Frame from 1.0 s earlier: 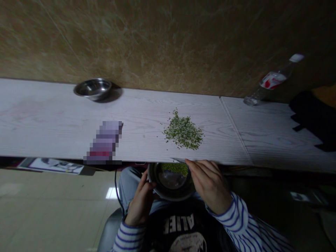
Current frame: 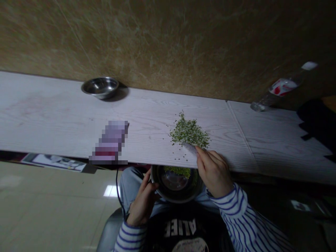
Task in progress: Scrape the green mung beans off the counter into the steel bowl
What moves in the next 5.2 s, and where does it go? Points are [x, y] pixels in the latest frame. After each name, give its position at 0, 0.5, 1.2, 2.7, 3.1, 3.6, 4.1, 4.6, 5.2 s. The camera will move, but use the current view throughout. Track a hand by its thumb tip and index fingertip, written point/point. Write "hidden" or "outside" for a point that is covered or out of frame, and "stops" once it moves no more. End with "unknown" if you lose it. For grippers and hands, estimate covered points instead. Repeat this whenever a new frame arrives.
clear plastic protractor scraper: [191, 149] [191, 155] [188, 155] [189, 150] [192, 148] [187, 149] [186, 147] [184, 148] [183, 145]
right hand: [199, 155]/[194, 147] [201, 163]/[194, 154] [198, 163]/[191, 154] [199, 157]/[193, 148] [200, 154]/[195, 146] [197, 155]/[191, 146] [196, 152]/[189, 144] [193, 152]/[188, 144] [193, 149]/[186, 142]

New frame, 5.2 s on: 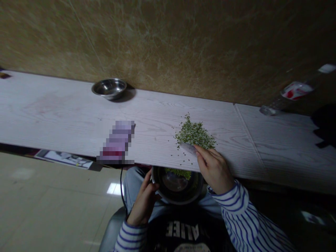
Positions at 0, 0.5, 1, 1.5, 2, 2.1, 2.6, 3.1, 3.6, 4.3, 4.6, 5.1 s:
steel bowl with green mung beans: [177, 182] [174, 181] [172, 180] [171, 181] [173, 180] [175, 181] [176, 181] [180, 182] [183, 186] [188, 193] [186, 195] [175, 198]
clear plastic protractor scraper: [189, 148] [187, 147] [185, 145] [156, 127] [162, 146] [163, 151] [169, 153] [176, 173] [186, 158] [195, 157] [196, 175] [227, 176]
left hand: [158, 183]/[156, 167] [155, 182]/[152, 166] [152, 182]/[151, 166] [150, 184]/[148, 167] [153, 183]/[152, 166] [154, 184]/[153, 166] [156, 185]/[154, 166] [159, 184]/[158, 166] [163, 189]/[161, 169] [168, 197]/[165, 176] [166, 201]/[162, 180] [162, 214]/[157, 192]
right hand: [199, 153]/[192, 145] [196, 151]/[190, 145] [193, 149]/[187, 143] [164, 125]/[159, 125] [170, 143]/[164, 143] [171, 148]/[165, 149] [179, 150]/[172, 150] [188, 172]/[180, 174] [197, 161]/[190, 158] [206, 165]/[198, 159] [210, 180]/[200, 174] [242, 186]/[233, 176]

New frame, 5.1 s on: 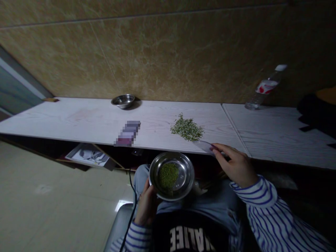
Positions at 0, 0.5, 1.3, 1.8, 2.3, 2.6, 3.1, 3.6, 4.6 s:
steel bowl with green mung beans: [172, 176] [183, 175] [191, 174] [191, 173] [186, 172] [187, 173] [187, 172] stops
clear plastic protractor scraper: [205, 146] [223, 143] [223, 139] [218, 134] [184, 124] [184, 123] [184, 125] [191, 119] [190, 130]
left hand: [161, 185]/[157, 173] [170, 179]/[168, 170] [176, 172]/[173, 165] [175, 171]/[171, 163] [171, 170]/[169, 161] [171, 170]/[169, 163] [171, 169]/[169, 162] [172, 171]/[170, 163] [174, 171]/[171, 163]
right hand: [215, 150]/[210, 146] [231, 146]/[229, 141] [228, 140]/[227, 137] [222, 134]/[220, 132] [191, 124]/[186, 121] [190, 124]/[184, 120] [189, 126]/[184, 123] [196, 120]/[192, 117] [196, 130]/[190, 127]

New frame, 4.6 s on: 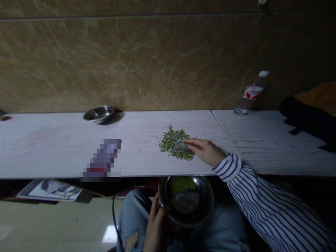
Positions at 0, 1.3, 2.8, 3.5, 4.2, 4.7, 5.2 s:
clear plastic protractor scraper: [181, 146] [186, 156] [201, 161] [201, 162] [198, 160] [196, 159] [194, 158]
right hand: [189, 146]/[182, 142] [195, 156]/[187, 152] [210, 161]/[202, 158] [210, 163]/[203, 159] [207, 160]/[200, 156] [204, 159]/[196, 154] [203, 157]/[195, 153]

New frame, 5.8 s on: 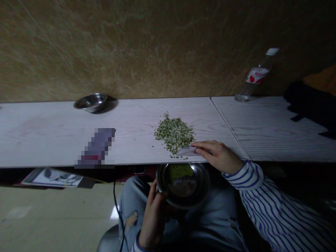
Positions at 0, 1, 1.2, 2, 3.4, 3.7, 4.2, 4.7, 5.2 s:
clear plastic protractor scraper: [187, 150] [186, 150] [184, 149] [182, 147] [178, 148] [178, 146] [177, 148] [173, 150] [177, 160]
right hand: [197, 149]/[190, 145] [195, 149]/[186, 145] [193, 148]/[186, 144] [190, 147]/[183, 143] [187, 146]/[179, 143] [186, 144]/[178, 141] [185, 145]/[177, 142] [180, 147]/[173, 145] [185, 154]/[177, 154]

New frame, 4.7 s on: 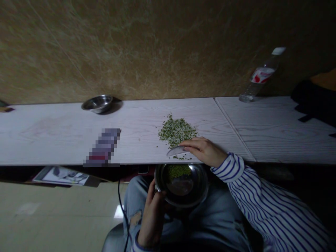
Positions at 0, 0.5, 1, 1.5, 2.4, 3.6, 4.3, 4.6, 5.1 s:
clear plastic protractor scraper: [177, 150] [181, 160] [188, 155] [164, 145] [185, 135] [181, 147] [203, 150] [204, 154] [199, 157]
left hand: [164, 189]/[159, 175] [167, 187]/[161, 173] [172, 188]/[164, 172] [160, 189]/[156, 175] [163, 189]/[158, 175] [163, 188]/[159, 174] [165, 189]/[161, 174] stops
right hand: [184, 148]/[177, 145] [189, 155]/[181, 154] [198, 156]/[190, 152] [169, 149]/[166, 144] [194, 138]/[192, 136] [189, 150]/[186, 148] [214, 154]/[211, 153] [215, 158]/[212, 157] [211, 161]/[207, 160]

